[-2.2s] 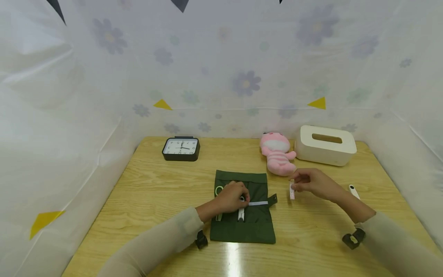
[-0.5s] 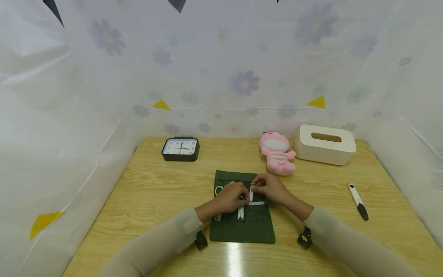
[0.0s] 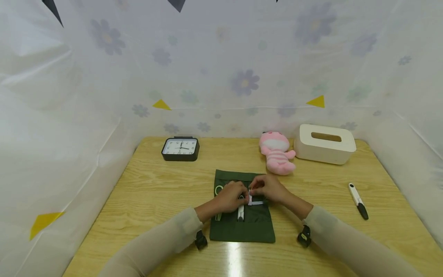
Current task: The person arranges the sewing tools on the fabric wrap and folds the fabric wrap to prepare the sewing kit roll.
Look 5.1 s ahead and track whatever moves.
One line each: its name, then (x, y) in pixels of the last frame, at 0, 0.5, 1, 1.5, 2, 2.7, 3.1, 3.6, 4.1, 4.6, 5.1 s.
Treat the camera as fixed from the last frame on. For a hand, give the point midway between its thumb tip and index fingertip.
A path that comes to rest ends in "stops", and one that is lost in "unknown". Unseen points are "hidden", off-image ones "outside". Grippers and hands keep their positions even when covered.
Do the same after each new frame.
white thread snips with black cap: (359, 201) (359, 201) (359, 201) (359, 201) (359, 201) (359, 201) (359, 201) (359, 201) (358, 200) (353, 196) (340, 196)
right hand: (251, 192) (253, 196) (252, 197) (256, 191) (281, 184) (339, 182) (352, 185) (354, 190) (355, 190) (352, 187) (339, 185)

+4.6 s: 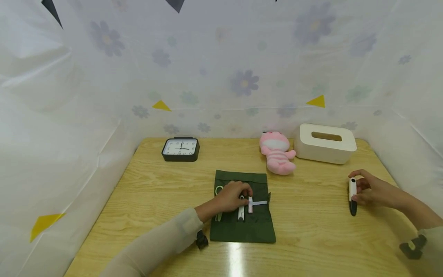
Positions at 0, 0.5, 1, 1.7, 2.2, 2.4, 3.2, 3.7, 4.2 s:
white thread snips with black cap: (353, 196) (340, 196) (300, 190) (268, 182) (265, 186) (263, 190) (263, 203) (263, 208) (264, 207)
left hand: (253, 200) (257, 201) (263, 204) stops
right hand: (352, 186) (340, 185) (301, 178) (271, 172) (267, 178) (264, 180) (263, 190) stops

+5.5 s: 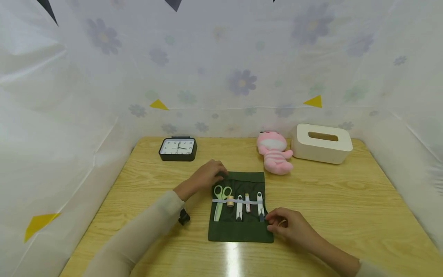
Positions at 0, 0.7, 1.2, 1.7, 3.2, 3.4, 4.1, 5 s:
small pink needle case: (248, 202) (248, 202) (243, 202) (236, 196) (231, 192) stops
white thread snips with black cap: (260, 206) (260, 206) (256, 203) (247, 190) (234, 180) stops
dark green fabric wrap: (241, 207) (240, 207) (237, 208) (232, 206) (231, 204) stops
left hand: (228, 177) (225, 178) (216, 184) (204, 193) (205, 213) (206, 213) (206, 212) (207, 229)
right hand: (268, 224) (266, 232) (266, 226) (266, 204) (256, 201) unknown

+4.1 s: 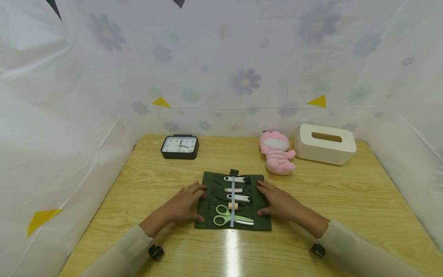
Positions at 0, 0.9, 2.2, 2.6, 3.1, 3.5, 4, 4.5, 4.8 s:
dark green fabric wrap: (233, 201) (234, 201) (234, 190) stops
left hand: (207, 211) (208, 228) (212, 191) (214, 190) (221, 199) (222, 197) (221, 190) (221, 181) (221, 183)
right hand: (259, 200) (263, 224) (262, 191) (260, 191) (256, 201) (255, 202) (256, 192) (256, 186) (254, 185)

